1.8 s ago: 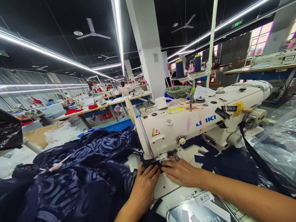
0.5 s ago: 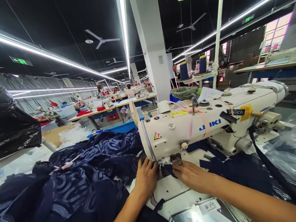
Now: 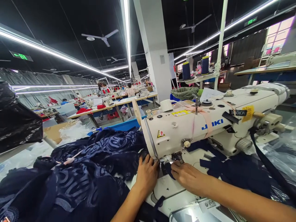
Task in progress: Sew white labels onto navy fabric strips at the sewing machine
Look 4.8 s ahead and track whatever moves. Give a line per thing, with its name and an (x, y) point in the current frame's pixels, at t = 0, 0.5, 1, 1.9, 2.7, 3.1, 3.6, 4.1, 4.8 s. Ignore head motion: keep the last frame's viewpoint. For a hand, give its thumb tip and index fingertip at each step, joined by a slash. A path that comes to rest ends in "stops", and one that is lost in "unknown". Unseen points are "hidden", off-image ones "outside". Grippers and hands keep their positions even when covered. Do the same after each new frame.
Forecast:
navy garment with fabric strip end: (157, 169) (159, 169) (161, 168) (132, 221) hidden hidden hidden hidden hidden
navy garment with fabric strip end: hidden hidden hidden hidden (159, 203) (170, 196) (170, 192) (159, 186) (160, 187)
small navy fabric tab: (167, 169) (167, 168) (170, 166) (173, 163) stops
left hand: (156, 167)/(159, 165) (156, 163)/(159, 163) (159, 176)/(162, 173) (112, 204)/(121, 212) (157, 196)/(162, 200) (172, 191)/(173, 192) (168, 190)/(171, 195) (164, 187)/(161, 193) (165, 189)/(164, 197)
right hand: (181, 177)/(176, 178) (177, 176)/(174, 178) (177, 166)/(176, 167) (162, 188)/(157, 190) (176, 187)/(170, 184) (212, 215)/(216, 221) outside outside (171, 185)/(179, 194)

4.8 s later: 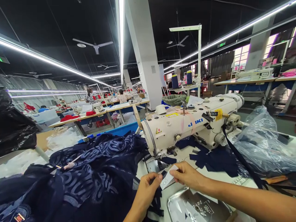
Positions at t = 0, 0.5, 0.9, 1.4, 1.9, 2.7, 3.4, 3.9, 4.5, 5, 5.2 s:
navy garment with fabric strip end: (160, 176) (158, 178) (158, 176) (158, 180) (158, 177) (155, 167) (163, 176) (162, 175) stops
white printed label: (168, 177) (166, 176) (167, 173) (162, 180) (161, 178) hidden hidden hidden hidden hidden hidden
left hand: (164, 176)/(163, 185) (165, 178)/(160, 186) (164, 178)/(161, 184) (163, 174)/(162, 185) (165, 179)/(163, 183) (156, 170)/(159, 172) (162, 179)/(162, 185) (160, 176)/(161, 184) (162, 175)/(163, 178) (158, 176)/(159, 182) (159, 182)/(161, 186)
right hand: (169, 173)/(175, 180) (190, 199)/(182, 191) (170, 166)/(173, 171) (162, 173)/(165, 176) (163, 175)/(165, 177) (181, 154)/(178, 150) (171, 174)/(171, 174) (169, 168)/(167, 170) (166, 169)/(167, 173) (171, 180)/(168, 180) (171, 176)/(167, 178)

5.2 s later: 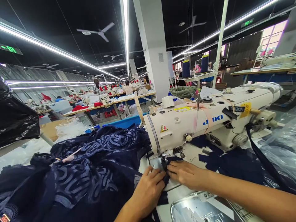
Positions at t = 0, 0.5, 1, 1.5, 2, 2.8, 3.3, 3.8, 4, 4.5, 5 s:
navy garment with fabric strip end: (166, 173) (166, 166) (165, 164) (166, 161) (163, 163) (163, 162) (162, 161) (162, 161) (162, 160) (160, 160) (161, 163)
small navy fabric tab: (174, 160) (168, 159) hidden hidden hidden hidden hidden hidden hidden hidden hidden
left hand: (161, 183)/(164, 188) (165, 174)/(169, 181) (164, 171)/(169, 177) (162, 168)/(168, 174) (153, 171)/(162, 170) (163, 167)/(163, 173) (155, 178)/(167, 170) (152, 178)/(165, 168) (152, 175)/(164, 167) (160, 169)/(157, 164) (163, 168)/(162, 160)
right hand: (175, 177)/(170, 178) (176, 165)/(166, 167) (174, 163)/(167, 165) (172, 160)/(166, 162) (174, 170)/(169, 167) (172, 168)/(166, 170) (173, 169)/(168, 170) (172, 171)/(166, 168) (172, 170)/(165, 166) (170, 165)/(167, 159) (183, 173)/(174, 167)

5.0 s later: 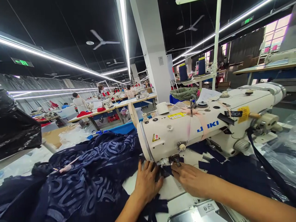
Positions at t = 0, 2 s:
navy garment with fabric strip end: (160, 171) (153, 203)
left hand: (162, 176)/(160, 168) (137, 207)/(144, 198)
right hand: (182, 182)/(173, 175) (176, 171)/(177, 173)

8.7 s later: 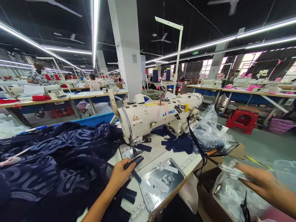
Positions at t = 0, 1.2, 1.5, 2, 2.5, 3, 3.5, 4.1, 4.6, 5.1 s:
navy garment with fabric strip end: (134, 162) (135, 161) (135, 159) (137, 158) (137, 159) (132, 159) (131, 162) (132, 159) (132, 158) (124, 154)
white printed label: hidden hidden hidden hidden hidden (152, 163) (136, 162) (135, 162) (136, 160) hidden
bunch of white labels: (232, 170) (163, 183) stops
left hand: (137, 162)/(131, 169) (139, 161)/(132, 168) (140, 159)/(132, 167) (142, 158)/(133, 165) (140, 159)/(136, 165) (137, 158)/(133, 165) (134, 158)/(134, 165) (136, 160)/(135, 165) (138, 160)/(135, 164) (126, 156)/(128, 155)
right hand: (233, 173)/(232, 178) (172, 179)/(167, 176) (173, 176)/(171, 170) (166, 158)/(166, 160) (156, 175)/(155, 175) (153, 162)/(152, 165) (138, 154)/(139, 158) (138, 154)/(139, 157) (137, 157)/(139, 159) (164, 145)/(162, 144)

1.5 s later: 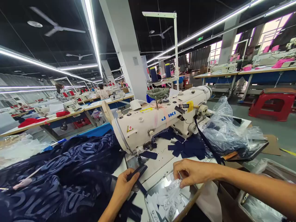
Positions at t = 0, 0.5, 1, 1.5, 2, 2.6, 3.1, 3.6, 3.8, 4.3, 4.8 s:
navy garment with fabric strip end: (138, 172) (140, 170) (140, 171) (134, 172) (131, 177) (133, 173) (133, 172) (123, 169) (140, 164) (143, 169) (143, 169)
white printed label: hidden hidden hidden (155, 175) (137, 177) (136, 177) (137, 174) hidden hidden hidden hidden
left hand: (142, 172)/(136, 180) (145, 170)/(137, 177) (143, 171)/(140, 177) (138, 172)/(136, 179) (134, 173)/(136, 180) (136, 174)/(137, 178) (138, 175)/(138, 178) (125, 172)/(128, 169) (137, 168)/(140, 170) (139, 171)/(143, 175) (138, 172)/(143, 175)
right hand: (180, 192)/(178, 183) (171, 169)/(171, 171) (162, 188)/(161, 189) (157, 174)/(156, 178) (139, 168)/(140, 172) (138, 167)/(140, 171) (138, 171)/(141, 173) (170, 151)/(168, 149) (172, 147)/(170, 149) (179, 155)/(171, 157) (184, 154)/(180, 157)

